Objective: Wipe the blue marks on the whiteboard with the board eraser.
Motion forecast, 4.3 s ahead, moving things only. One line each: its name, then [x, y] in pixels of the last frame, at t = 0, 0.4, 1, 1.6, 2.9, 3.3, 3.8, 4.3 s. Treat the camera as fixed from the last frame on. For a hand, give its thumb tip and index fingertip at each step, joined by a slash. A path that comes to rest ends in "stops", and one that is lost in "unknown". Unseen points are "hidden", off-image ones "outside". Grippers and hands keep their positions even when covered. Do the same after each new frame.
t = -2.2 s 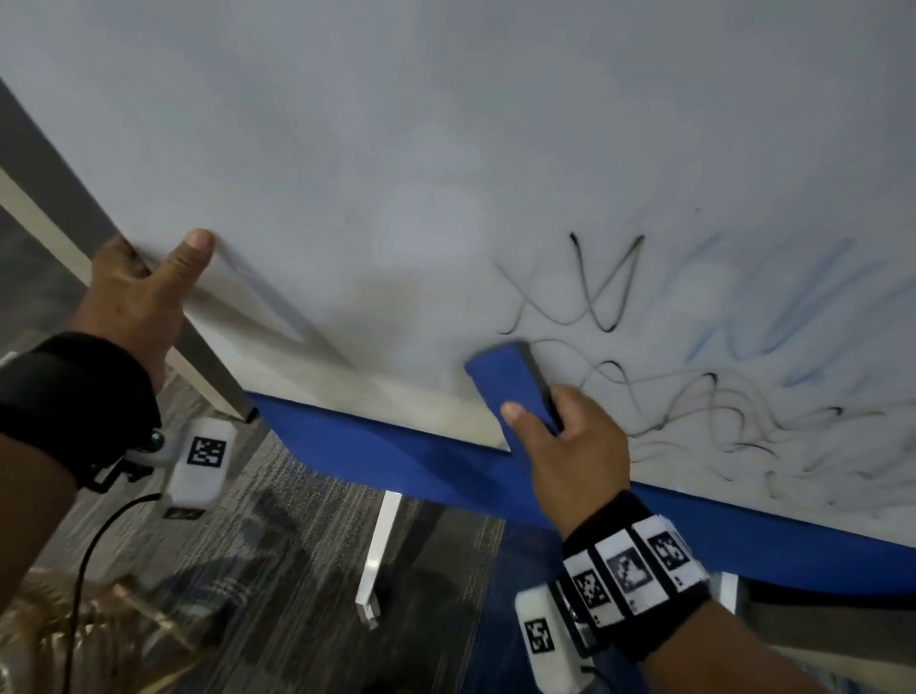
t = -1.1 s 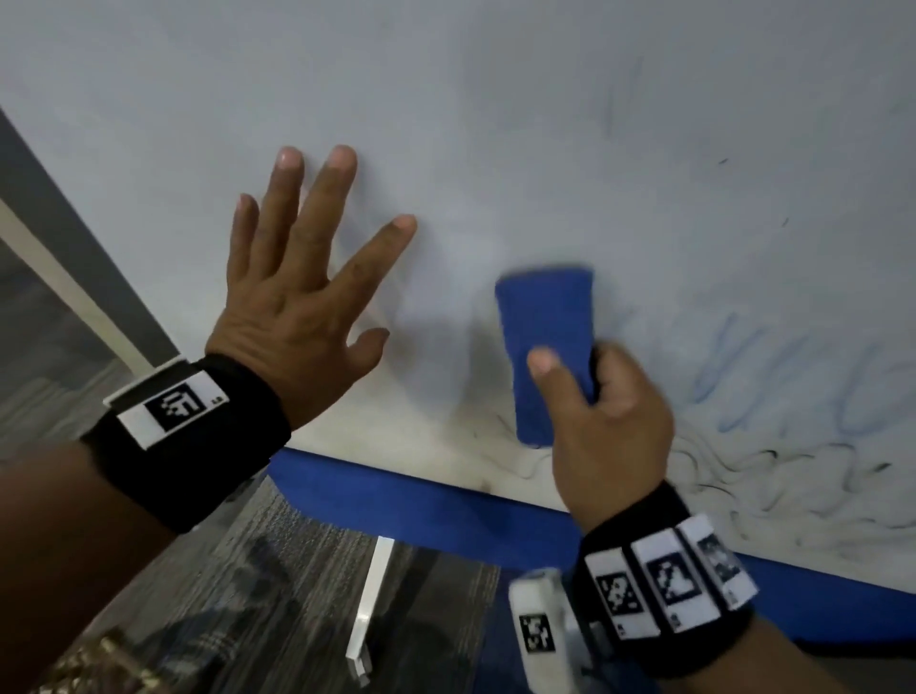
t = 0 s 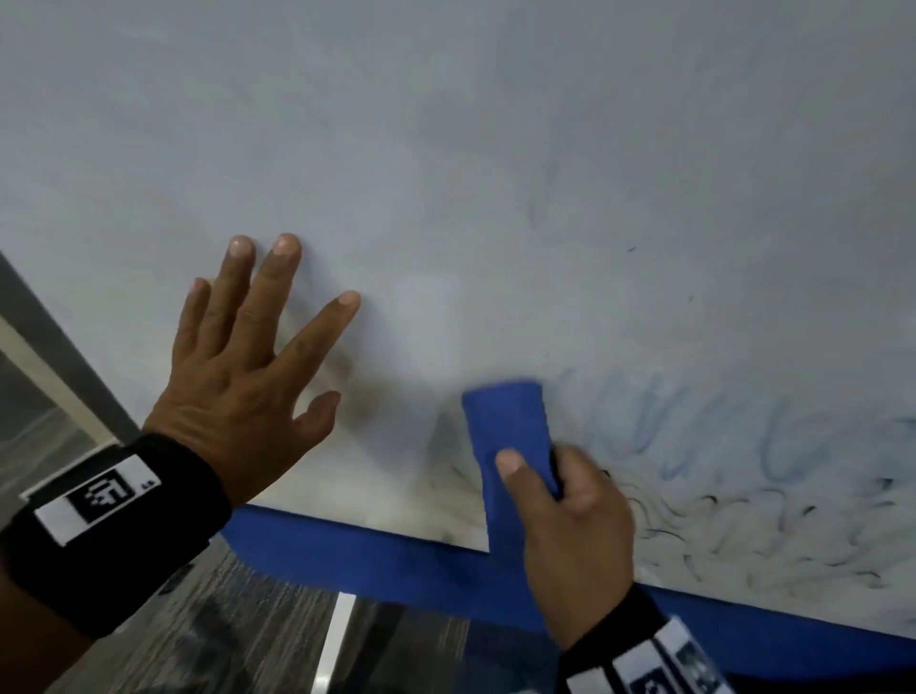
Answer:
blue board eraser: [512, 464] [510, 456] [476, 522] [451, 517] [479, 521] [500, 544] [511, 550] [519, 521]
left hand: [328, 391]/[336, 288] [324, 391]/[339, 290] [328, 383]/[334, 286] [338, 382]/[323, 295] [355, 445]/[362, 366] [356, 447]/[363, 363] [370, 452]/[372, 372] [386, 468]/[445, 404]
right hand: [506, 451]/[533, 504] [503, 428]/[535, 492] [468, 524]/[495, 557] [450, 527]/[476, 561] [480, 532]/[502, 559] [497, 554]/[515, 580] [508, 559]/[533, 591] [520, 532]/[540, 561]

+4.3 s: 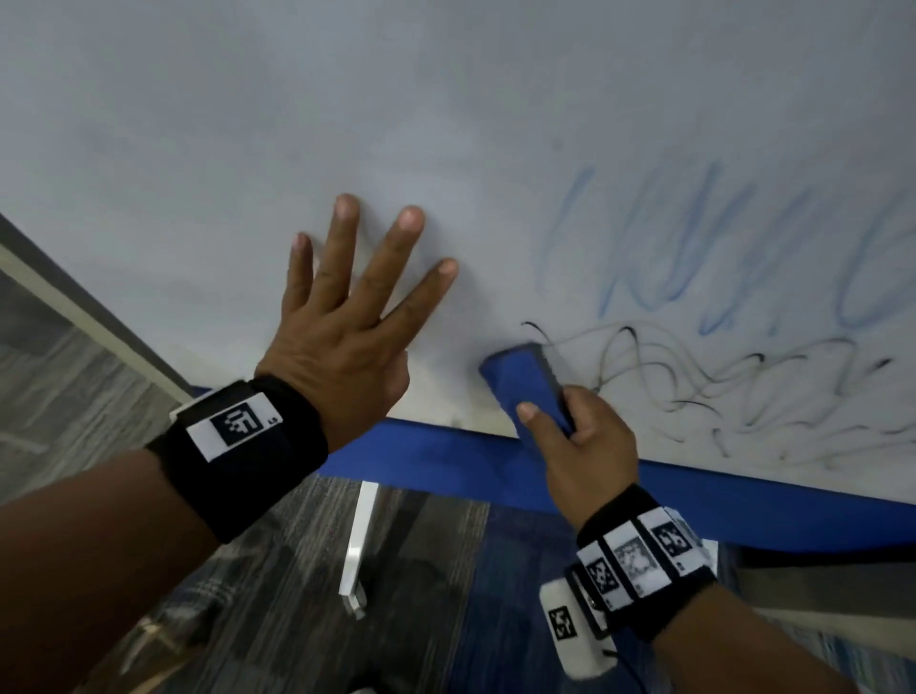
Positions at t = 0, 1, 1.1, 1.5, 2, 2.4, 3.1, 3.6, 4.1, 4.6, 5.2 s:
blue board eraser: [528, 393] [541, 378] [546, 371] [587, 308] [656, 161] [752, 39] [642, 305] [600, 376] [575, 419] [572, 447] [590, 431]
left hand: [374, 338]/[433, 253] [403, 351]/[433, 253] [407, 351]/[433, 253] [412, 354]/[434, 254] [430, 291]/[441, 166] [442, 232]/[480, 89] [444, 219]/[499, 61] [456, 227]/[487, 66] [451, 348]/[492, 260] [448, 381]/[503, 309] [452, 389]/[498, 308]
right hand: [528, 404]/[551, 433] [543, 387]/[570, 419] [548, 380]/[571, 413] [590, 322]/[608, 364] [654, 181]/[682, 258] [747, 51]/[777, 165] [645, 287]/[650, 345] [605, 366]/[617, 410] [571, 427]/[604, 458] [569, 458]/[595, 481] [594, 445]/[616, 466]

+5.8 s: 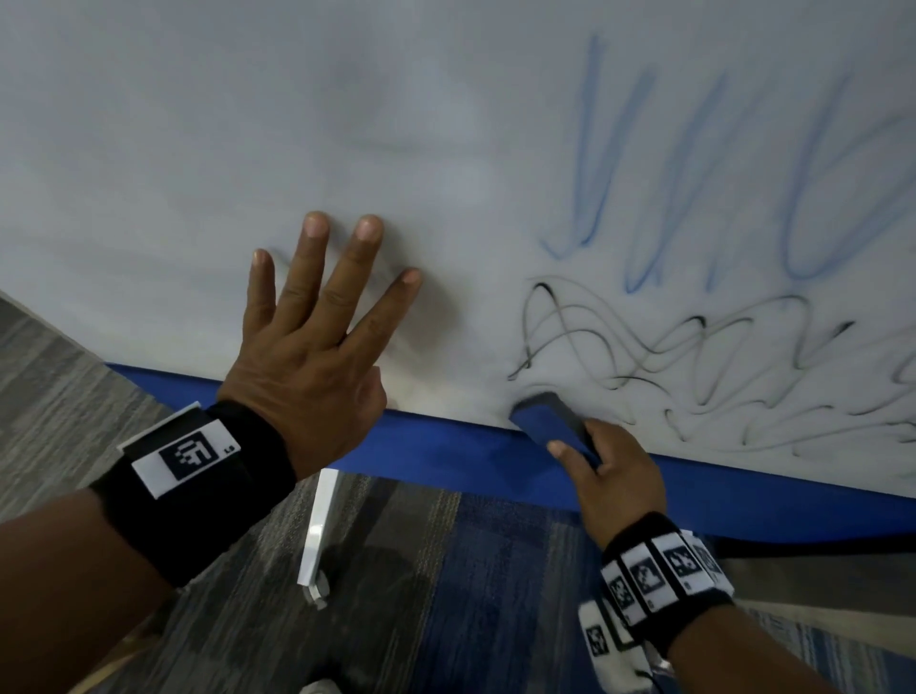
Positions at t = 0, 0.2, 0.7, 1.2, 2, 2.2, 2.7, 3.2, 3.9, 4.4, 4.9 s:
blue board eraser: [554, 431] [550, 419] [550, 394] [597, 254] [614, 358] [657, 110] [773, 149] [809, 113] [602, 418] [604, 436] [592, 428]
left hand: [359, 365]/[400, 263] [362, 368]/[396, 264] [359, 376]/[383, 267] [394, 300]/[410, 187] [426, 240]/[438, 103] [432, 238]/[430, 99] [483, 245]/[470, 88] [463, 267]/[474, 101] [452, 287]/[473, 118] [445, 293]/[478, 130] [445, 297]/[473, 150]
right hand: [557, 443]/[571, 438] [548, 431]/[575, 457] [552, 405]/[574, 428] [602, 260]/[640, 315] [601, 349]/[639, 411] [658, 109]/[698, 216] [790, 145]/[786, 241] [797, 133]/[829, 225] [595, 430]/[634, 472] [601, 447]/[634, 487] [590, 440]/[621, 470]

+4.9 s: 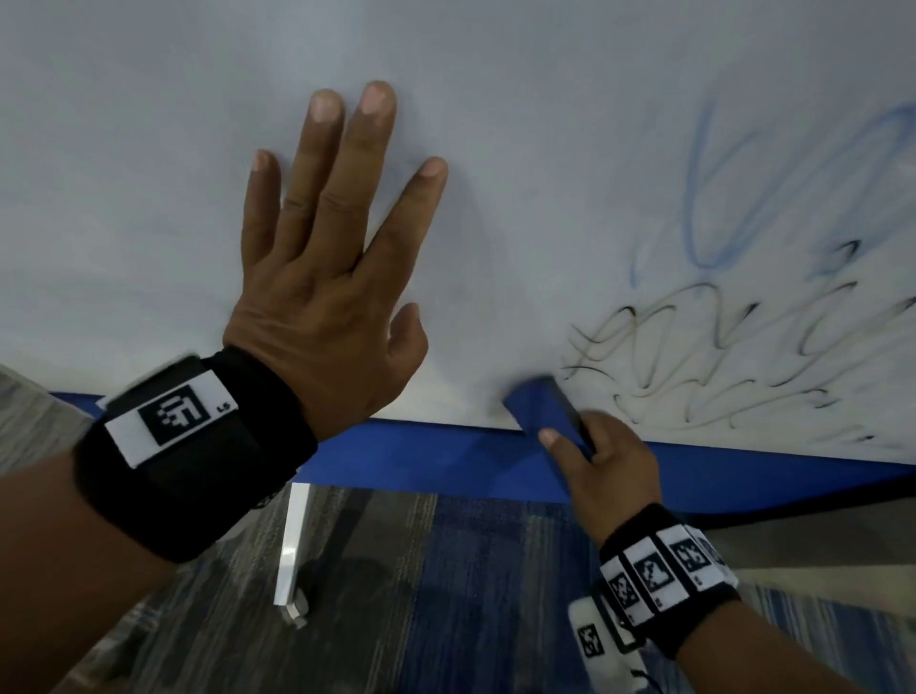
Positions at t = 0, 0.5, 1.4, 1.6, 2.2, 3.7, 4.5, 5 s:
blue board eraser: [548, 418] [553, 400] [587, 371] [609, 416] [634, 369] [788, 261] [724, 367] [723, 359]
left hand: [395, 302]/[408, 164] [437, 378]/[440, 262] [455, 403]/[455, 283] [450, 406]/[453, 286] [466, 389]/[477, 269] [491, 259]/[546, 124] [534, 286]/[617, 132] [567, 284]/[655, 150]
right hand: [546, 429]/[576, 455] [560, 416]/[587, 438] [591, 382]/[607, 399] [607, 422]/[626, 441] [633, 371]/[651, 404] [815, 242]/[804, 311] [743, 346]/[742, 403] [732, 345]/[730, 386]

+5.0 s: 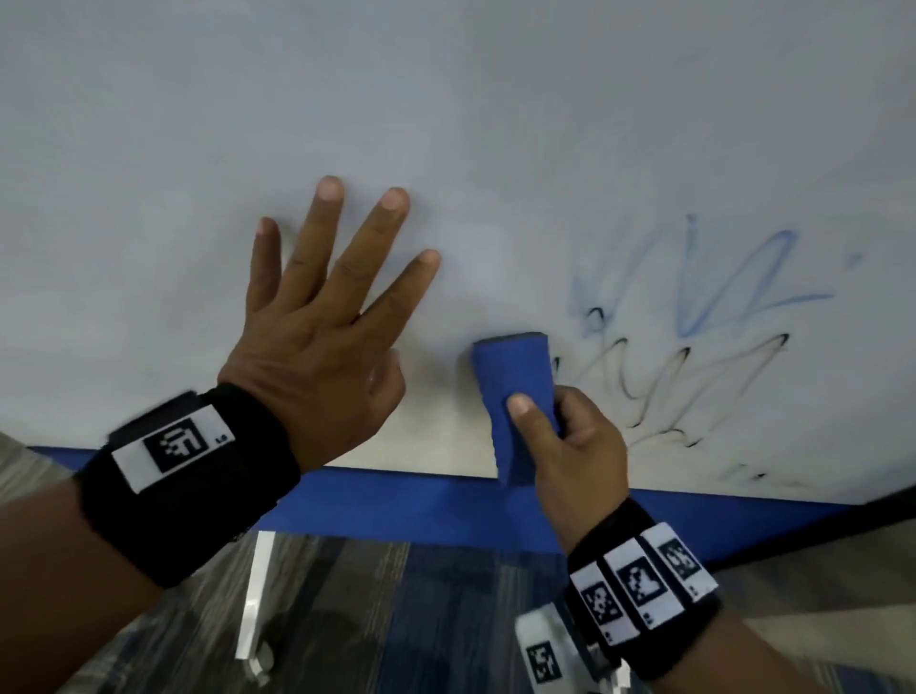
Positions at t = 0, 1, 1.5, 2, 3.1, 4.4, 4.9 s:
blue board eraser: [517, 405] [523, 463] [536, 476] [542, 457] [580, 417] [743, 232] [744, 249]
left hand: [376, 348]/[413, 250] [378, 416]/[433, 353] [391, 427]/[440, 359] [390, 429]/[441, 359] [406, 401]/[471, 323] [489, 306]/[515, 213] [515, 304]/[556, 201]
right hand: [517, 393]/[529, 428] [520, 472]/[545, 491] [536, 485]/[562, 504] [546, 472]/[571, 487] [587, 425]/[611, 448] [750, 232]/[764, 284] [746, 250]/[759, 298]

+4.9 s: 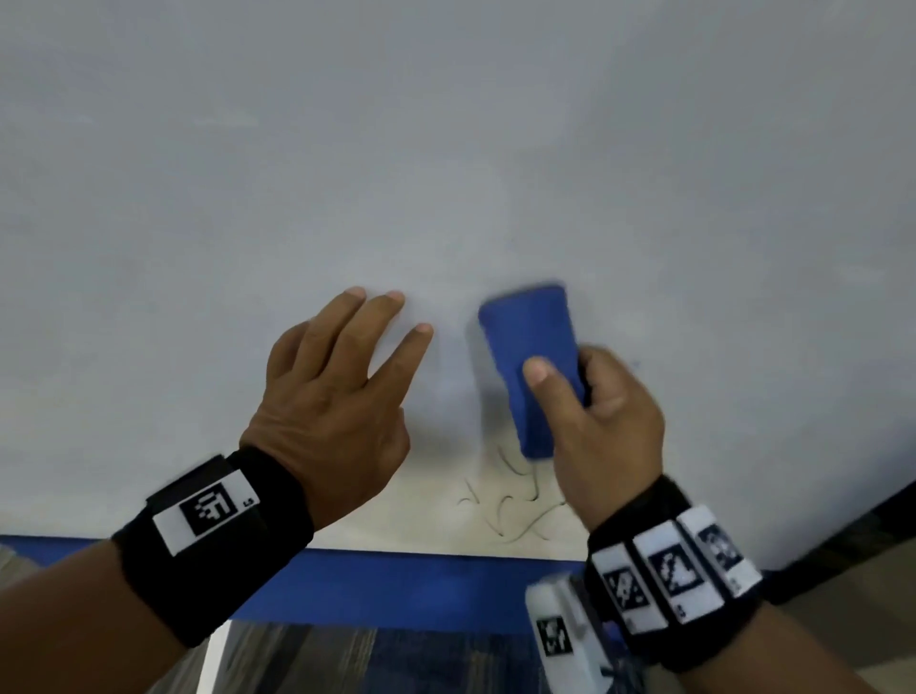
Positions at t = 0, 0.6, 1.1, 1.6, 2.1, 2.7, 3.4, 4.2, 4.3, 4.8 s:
blue board eraser: [534, 366] [504, 507] [495, 547] [497, 549] [516, 560] [520, 548] [533, 566] [540, 511] [558, 545] [566, 533]
left hand: [381, 407]/[405, 330] [374, 429]/[402, 346] [357, 463]/[389, 390] [364, 477]/[397, 406] [370, 528]/[405, 458] [394, 536]/[405, 461] [411, 552]/[409, 465] [410, 565]/[417, 472] [407, 567]/[416, 473] [443, 515]/[474, 426]
right hand: [534, 368]/[550, 402] [504, 505]/[527, 531] [494, 551]/[512, 571] [492, 557]/[515, 563] [511, 573]/[533, 584] [526, 561]/[550, 577] [535, 578]/[551, 575] [546, 524]/[567, 536] [562, 556]/[580, 561] [563, 540]/[586, 559]

